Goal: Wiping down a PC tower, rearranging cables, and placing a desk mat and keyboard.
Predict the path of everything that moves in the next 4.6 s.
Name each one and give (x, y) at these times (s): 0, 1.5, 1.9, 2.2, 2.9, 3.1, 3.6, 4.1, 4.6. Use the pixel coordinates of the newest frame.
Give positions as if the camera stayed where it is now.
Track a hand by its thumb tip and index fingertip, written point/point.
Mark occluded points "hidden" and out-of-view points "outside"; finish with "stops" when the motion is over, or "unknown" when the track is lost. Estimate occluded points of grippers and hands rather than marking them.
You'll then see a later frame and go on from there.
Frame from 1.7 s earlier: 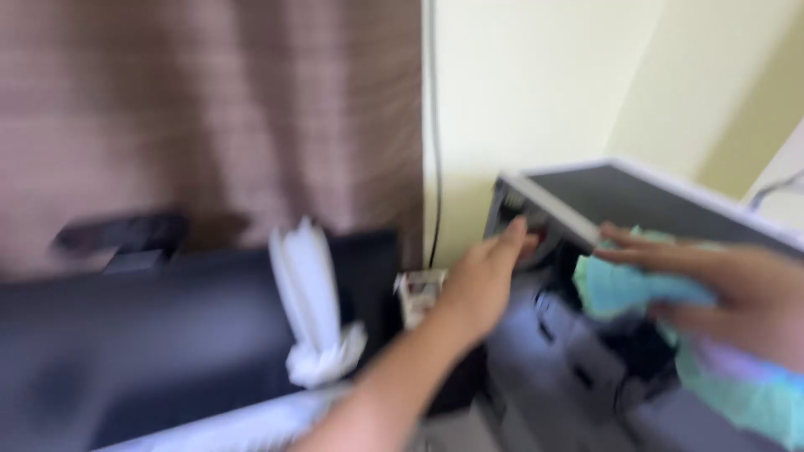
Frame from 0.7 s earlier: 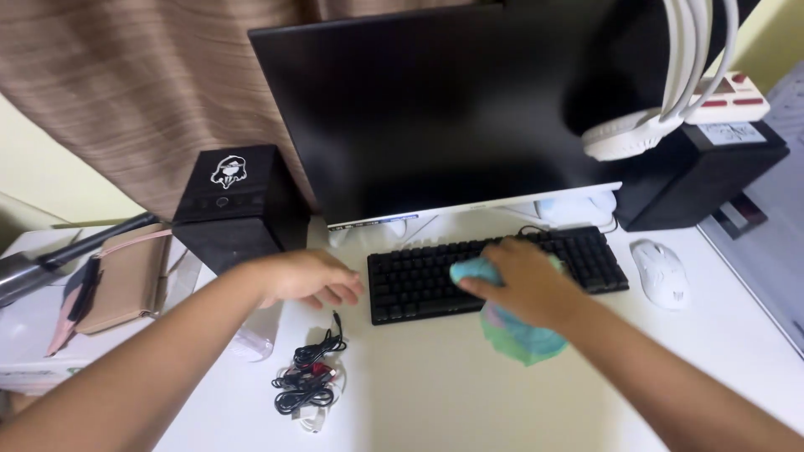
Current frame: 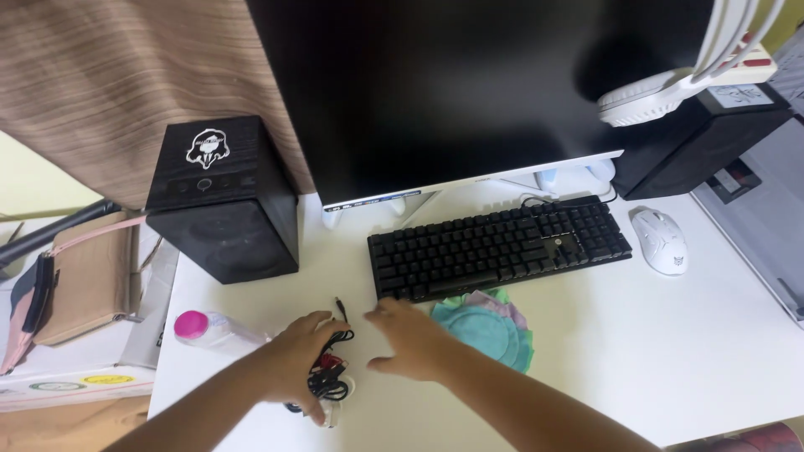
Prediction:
bundle of black, red and white cables: (327, 377) (410, 234) outside outside outside outside outside outside outside
left hand: (317, 426)/(345, 329) (406, 260)/(419, 205) outside outside outside outside outside outside outside
right hand: (374, 368)/(368, 316) (530, 234)/(532, 180) outside outside outside outside outside outside outside

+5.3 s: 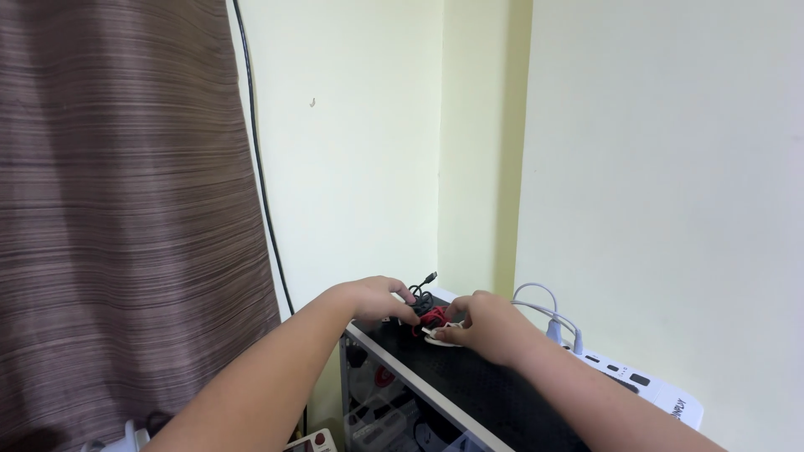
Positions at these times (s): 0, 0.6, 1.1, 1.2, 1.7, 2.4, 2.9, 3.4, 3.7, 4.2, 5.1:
bundle of black, red and white cables: (430, 316) (432, 315) (341, 329) stops
left hand: (416, 325)/(410, 305) (411, 308)/(393, 291) (267, 406)/(275, 379) outside/(214, 444) outside unknown
right hand: (435, 339)/(452, 324) (434, 333)/(455, 298) (410, 253)/(406, 225) (346, 333)/(329, 295) outside outside outside outside outside unknown

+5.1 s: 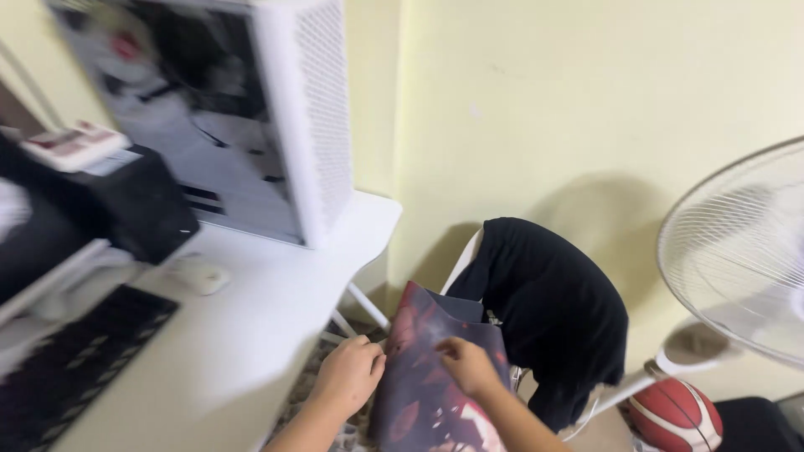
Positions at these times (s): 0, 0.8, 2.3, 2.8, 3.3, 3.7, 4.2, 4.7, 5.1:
anime print desk mat: (440, 377) (440, 347) (455, 246) (404, 158) (355, 122) (354, 125) (358, 128) (361, 131) (365, 144)
small black thumbscrew: hidden hidden (371, 231) (271, 109) (280, 110) (287, 111) stops
left hand: (381, 357)/(375, 360) (394, 345)/(396, 340) (363, 229)/(356, 219) (267, 111)/(273, 103) (288, 94)/(298, 92) (291, 108)/(302, 106) stops
right hand: (441, 358)/(439, 348) (469, 337)/(468, 322) (461, 264)/(453, 258) (386, 161)/(378, 131) (354, 135)/(332, 92) (353, 134)/(330, 99) (349, 131)/(333, 98) (354, 131)/(330, 93) (351, 132)/(335, 91)

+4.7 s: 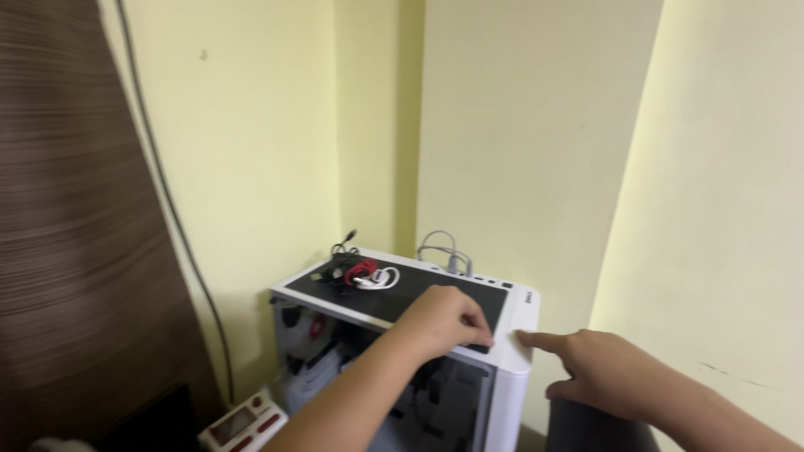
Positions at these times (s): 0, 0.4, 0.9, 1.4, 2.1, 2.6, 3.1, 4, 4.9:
anime print desk mat: (601, 429) (607, 446) outside outside outside outside (580, 425) (585, 429) outside
small black thumbscrew: (468, 346) (472, 353) (478, 364) stops
left hand: (486, 345)/(484, 335) (483, 347)/(489, 340) (480, 368)/(474, 359) (471, 363)/(453, 366) (474, 363)/(474, 337) (457, 363)/(457, 335) (296, 302)/(280, 286) (293, 291)/(294, 293) (402, 394)/(411, 386)
right hand: (558, 396)/(515, 328) (553, 396)/(522, 328) (532, 380)/(521, 331) (529, 381)/(519, 331) (528, 376)/(530, 349) (497, 396)/(546, 381) (503, 367)/(562, 381) (505, 374)/(561, 383) outside/(557, 393)

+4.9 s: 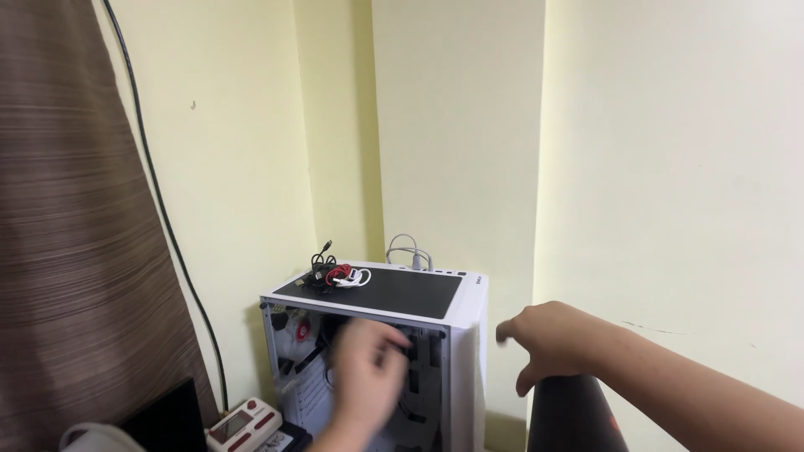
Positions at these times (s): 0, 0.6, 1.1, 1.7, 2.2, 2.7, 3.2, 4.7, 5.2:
anime print desk mat: (572, 417) outside outside outside outside hidden outside outside outside
left hand: (390, 351)/(396, 344) outside/(554, 444) outside outside unknown
right hand: (524, 392)/(505, 337) outside outside outside outside/(670, 443) outside/(684, 391) outside/(574, 412) outside outside

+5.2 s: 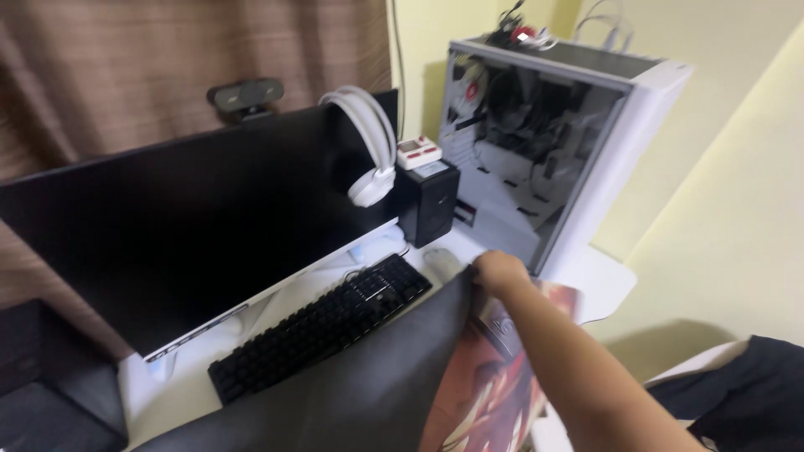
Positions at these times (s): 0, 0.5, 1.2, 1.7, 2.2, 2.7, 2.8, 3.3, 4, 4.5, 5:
anime print desk mat: (402, 383) (407, 378) (388, 389) (407, 386) (366, 368) (371, 374) (366, 373) (359, 379) (342, 380) (352, 377) (392, 337)
right hand: (476, 282)/(477, 273) (448, 285)/(447, 261) (535, 327)/(578, 322) (560, 303)/(568, 291) (542, 250)/(553, 239) (526, 228)/(532, 223) (522, 232)/(525, 227) (537, 226)/(532, 224) (502, 273)/(501, 267) (509, 322)/(498, 312) (498, 302)/(486, 304)

